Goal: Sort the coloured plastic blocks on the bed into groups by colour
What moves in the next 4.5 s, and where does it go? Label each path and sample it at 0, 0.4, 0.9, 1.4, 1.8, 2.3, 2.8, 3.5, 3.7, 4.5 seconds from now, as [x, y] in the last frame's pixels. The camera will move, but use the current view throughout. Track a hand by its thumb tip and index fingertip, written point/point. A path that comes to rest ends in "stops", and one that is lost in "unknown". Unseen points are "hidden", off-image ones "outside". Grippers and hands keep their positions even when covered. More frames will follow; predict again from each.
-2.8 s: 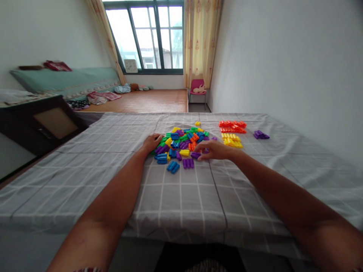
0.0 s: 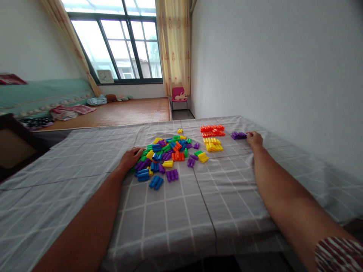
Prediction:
purple plastic block: hidden hidden hidden [163, 144] [209, 120] [248, 131] [238, 130] [236, 133] stops
left hand: [143, 150]/[146, 151] [143, 150]/[146, 151] [143, 151]/[147, 152] [145, 151]/[148, 153] [143, 150]/[147, 152] [143, 150]/[145, 151] [143, 150]/[145, 151] [143, 150]/[146, 152] [143, 150]/[146, 152] [137, 144]/[144, 150]
right hand: [249, 134]/[246, 134] [245, 122]/[244, 119] [176, 145]/[173, 144] [165, 145]/[161, 141] [210, 121]/[212, 120] [250, 130]/[253, 131] [237, 131]/[241, 131] [237, 131]/[242, 133] [240, 129]/[243, 130] [155, 152]/[151, 152]

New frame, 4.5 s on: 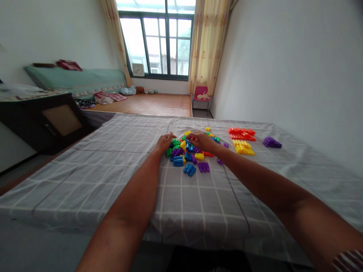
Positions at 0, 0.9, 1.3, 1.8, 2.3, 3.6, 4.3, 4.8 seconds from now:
purple plastic block: hidden [210, 132] [277, 134] [278, 145] [275, 147] [275, 147] hidden hidden
right hand: [190, 142]/[186, 141] [206, 137]/[207, 133] [271, 134]/[278, 133] [270, 149]/[275, 148] [279, 139]/[279, 141] unknown

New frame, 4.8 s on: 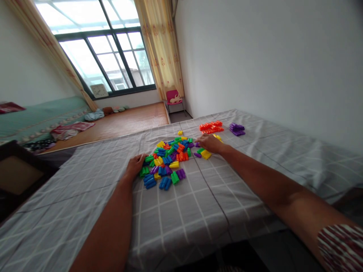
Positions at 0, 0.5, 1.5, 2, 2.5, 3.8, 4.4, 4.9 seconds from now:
purple plastic block: [197, 144] [199, 145] [226, 134] [240, 128] hidden hidden hidden hidden
purple plastic block: hidden hidden hidden [190, 145] [193, 147] hidden [245, 128] [245, 128]

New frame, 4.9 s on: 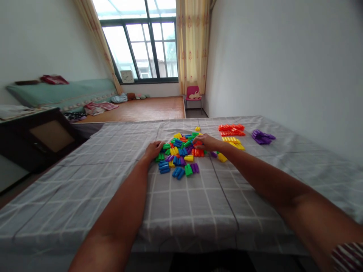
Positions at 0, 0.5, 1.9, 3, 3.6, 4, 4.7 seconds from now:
purple plastic block: [214, 155] hidden [275, 132] [273, 135] hidden hidden hidden
purple plastic block: hidden hidden [190, 149] [190, 149] [220, 125] [278, 132] [271, 136]
left hand: [164, 143]/[165, 146] [165, 143]/[165, 148] [158, 140]/[160, 141] [162, 143]/[162, 146] stops
right hand: [196, 148]/[194, 146] [194, 151]/[189, 149] [277, 131]/[278, 133] [224, 129]/[223, 129] [222, 126]/[220, 124] [283, 133]/[282, 134] [280, 133]/[279, 136]

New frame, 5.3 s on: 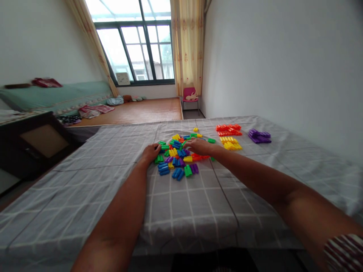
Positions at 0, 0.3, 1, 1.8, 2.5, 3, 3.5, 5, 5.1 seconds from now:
purple plastic block: [187, 153] [187, 151] [251, 119] [271, 139] [275, 140] stops
purple plastic block: hidden hidden [178, 163] [178, 163] [183, 160] [203, 137] hidden [263, 136] [263, 136]
purple plastic block: [169, 159] [169, 159] [169, 159] [169, 159] [169, 159] [169, 159] [169, 159] [169, 157] [173, 147]
right hand: [189, 151]/[184, 151] [190, 153]/[186, 151] [254, 120]/[256, 121] [281, 138]/[278, 139] [181, 163]/[181, 158] [206, 138]/[204, 134] unknown

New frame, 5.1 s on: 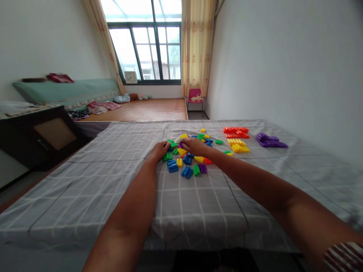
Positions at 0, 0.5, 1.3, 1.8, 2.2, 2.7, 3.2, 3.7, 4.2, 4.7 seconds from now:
purple plastic block: [181, 145] [282, 130] [277, 141] hidden hidden hidden hidden hidden hidden hidden
yellow plastic block: [229, 156] [229, 156] [229, 156] [229, 156] [217, 152] [217, 142] [254, 133] [251, 137] [247, 142] [246, 142]
left hand: [170, 143]/[170, 148] [169, 143]/[169, 146] [169, 143]/[168, 145] [169, 140]/[169, 142] [201, 153]/[202, 152] [165, 139]/[166, 139] [162, 142]/[163, 141] [163, 143]/[164, 143] [164, 143]/[165, 143] [167, 144]/[168, 146]
right hand: [184, 145]/[182, 146] [280, 132]/[280, 130] [287, 137]/[285, 137] [238, 139]/[235, 138] [218, 158]/[211, 152] [217, 141]/[216, 137] [251, 132]/[253, 130] [247, 140]/[254, 138] [247, 145]/[249, 146] [223, 141]/[218, 138]

